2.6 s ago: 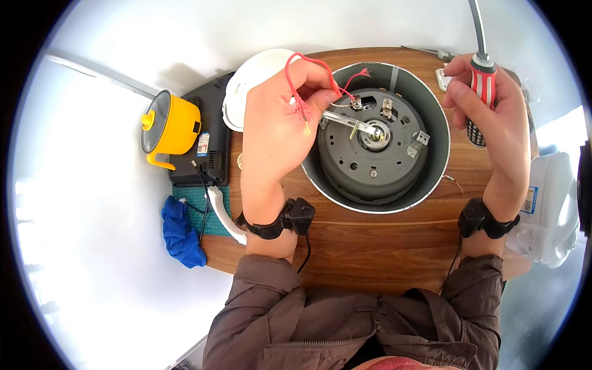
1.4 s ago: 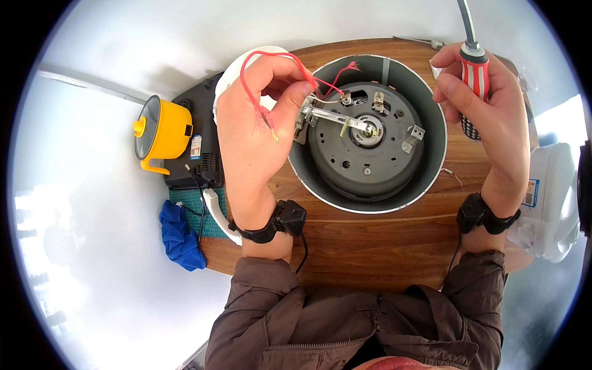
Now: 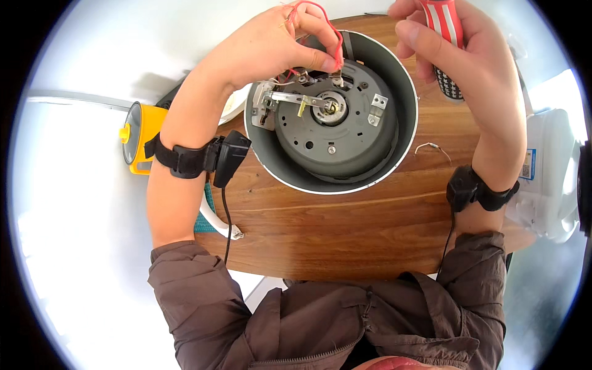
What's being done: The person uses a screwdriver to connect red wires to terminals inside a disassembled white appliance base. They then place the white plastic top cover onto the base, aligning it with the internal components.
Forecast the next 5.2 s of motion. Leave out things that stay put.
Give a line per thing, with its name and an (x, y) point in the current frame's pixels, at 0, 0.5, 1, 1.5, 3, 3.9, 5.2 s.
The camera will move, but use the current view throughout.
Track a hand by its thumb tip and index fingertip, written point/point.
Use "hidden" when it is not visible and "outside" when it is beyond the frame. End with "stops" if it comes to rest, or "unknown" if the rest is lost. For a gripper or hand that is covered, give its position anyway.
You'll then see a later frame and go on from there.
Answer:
screwdriver with stars-and-stripes handle: (444, 23) (466, 79) (467, 80) (449, 75) (433, 77) (428, 71) (416, 65)
red wires with frayed ends: (319, 8) (359, 47) (354, 45) (354, 52) (336, 65) (356, 63) (303, 56)
left hand: (336, 68)/(341, 54) (333, 71)/(333, 64) (331, 70)/(335, 61) (330, 65)/(338, 58) (317, 63)/(331, 58) (319, 67)/(332, 60) (280, 43)/(288, 33)
right hand: (400, 30)/(404, 23) (424, 14)/(424, 10) (423, 9)/(425, 3) (400, 18)/(402, 10) (378, 24)/(381, 16) (377, 25)/(381, 20) outside

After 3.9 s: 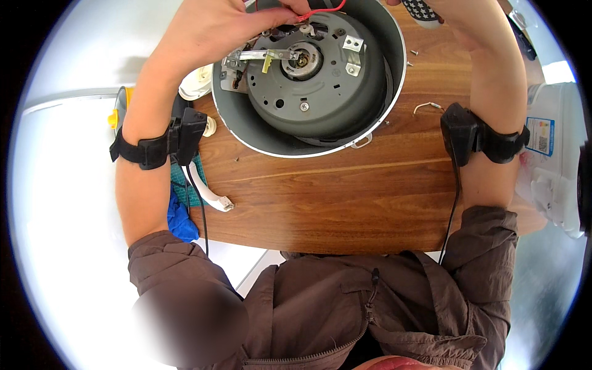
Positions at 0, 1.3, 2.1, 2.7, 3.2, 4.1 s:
screwdriver with stars-and-stripes handle: (419, 11) outside (414, 10) (424, 17) (418, 17) hidden
red wires with frayed ends: (331, 9) (266, 7) (270, 9) (270, 10) (271, 8) (265, 12)
left hand: (289, 17)/(302, 8) outside outside outside outside outside

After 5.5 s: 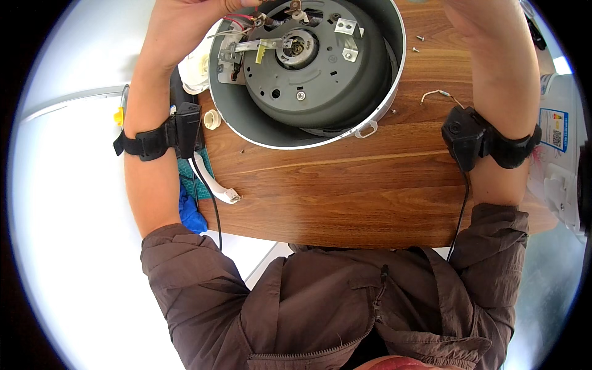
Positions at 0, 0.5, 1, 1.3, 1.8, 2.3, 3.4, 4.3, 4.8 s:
red wires with frayed ends: (240, 17) (240, 20) (242, 17) (240, 21) (282, 5) (286, 5) outside outside outside
left hand: (253, 1)/outside (249, 5)/outside (249, 1)/outside (246, 6)/outside (269, 7)/outside (275, 8)/(279, 0) (301, 10)/(308, 5) (312, 5)/(319, 1) (311, 5)/(317, 1)

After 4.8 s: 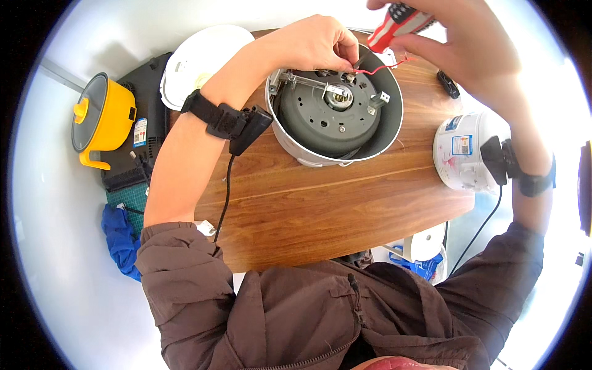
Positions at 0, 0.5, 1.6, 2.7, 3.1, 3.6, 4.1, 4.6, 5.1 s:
screwdriver with stars-and-stripes handle: (387, 33) (378, 36) (384, 42) (396, 43) (394, 39) (417, 50) (419, 37) (417, 42) (425, 52)
red wires with frayed ends: (381, 68) (377, 70) (378, 76) (372, 87) stops
left hand: (350, 71)/(349, 68) (348, 71)/(346, 67) (348, 69)/(347, 64) (301, 30)/(302, 27) (290, 38)/(304, 36) (302, 52)/(323, 43) unknown
right hand: (404, 40)/(395, 7) (395, 29)/outside (395, 26)/outside (416, 31)/outside (410, 10)/outside (445, 24)/(442, 1) (447, 15)/outside (448, 21)/outside (445, 18)/(455, 15)

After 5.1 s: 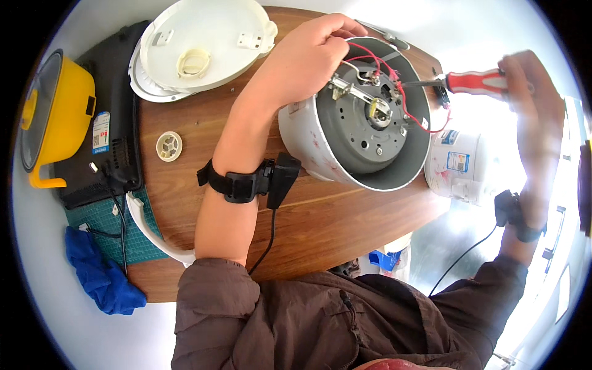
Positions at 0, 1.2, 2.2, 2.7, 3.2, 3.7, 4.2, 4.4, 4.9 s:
screwdriver with stars-and-stripes handle: (467, 83) (482, 82) (428, 64) (399, 78) (401, 98) stops
red wires with frayed ends: (413, 119) (413, 119) (412, 110) (361, 104) (360, 108) (357, 107) (370, 122) (378, 124) (390, 128)
left hand: (339, 45)/(359, 43) (316, 25)/(339, 20) (406, 108)/(401, 89) (306, 85)/(306, 93) (302, 90)/(297, 85) (288, 100)/(278, 115) (313, 116)/(307, 122) (319, 130)/(323, 127) (334, 130)/(348, 130)
right hand: (503, 67)/(505, 62) (532, 60)/(520, 57) (439, 76)/(429, 67) (417, 80)/(406, 73) (405, 86)/(394, 79) (397, 90)/(390, 80) (387, 98)/(382, 84) stops

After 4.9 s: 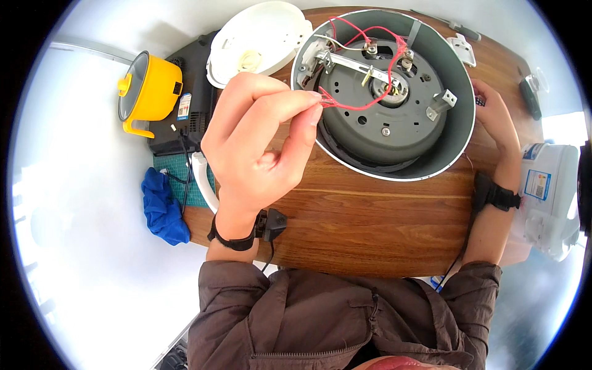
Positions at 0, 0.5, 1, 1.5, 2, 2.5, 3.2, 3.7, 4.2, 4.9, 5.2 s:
screwdriver with stars-and-stripes handle: (479, 100) (476, 98) (474, 98) (473, 97) (473, 97) (472, 96) (459, 89) (458, 89) (458, 89) (460, 90) (463, 91)
red wires with frayed ends: (379, 99) (364, 66) (368, 87) (377, 101) (397, 112) (395, 105) (392, 92) (382, 100) (383, 102) (387, 101) (387, 104)
left hand: (308, 102)/(307, 98) (278, 37)/(282, 52) (292, 58)/(290, 70) (307, 99)/(304, 109) (338, 142)/(343, 139) (354, 131)/(358, 122) (384, 125)/(397, 116) (351, 128)/(365, 123) (345, 136)/(361, 131) (334, 137)/(337, 133) (330, 131)/(328, 126)

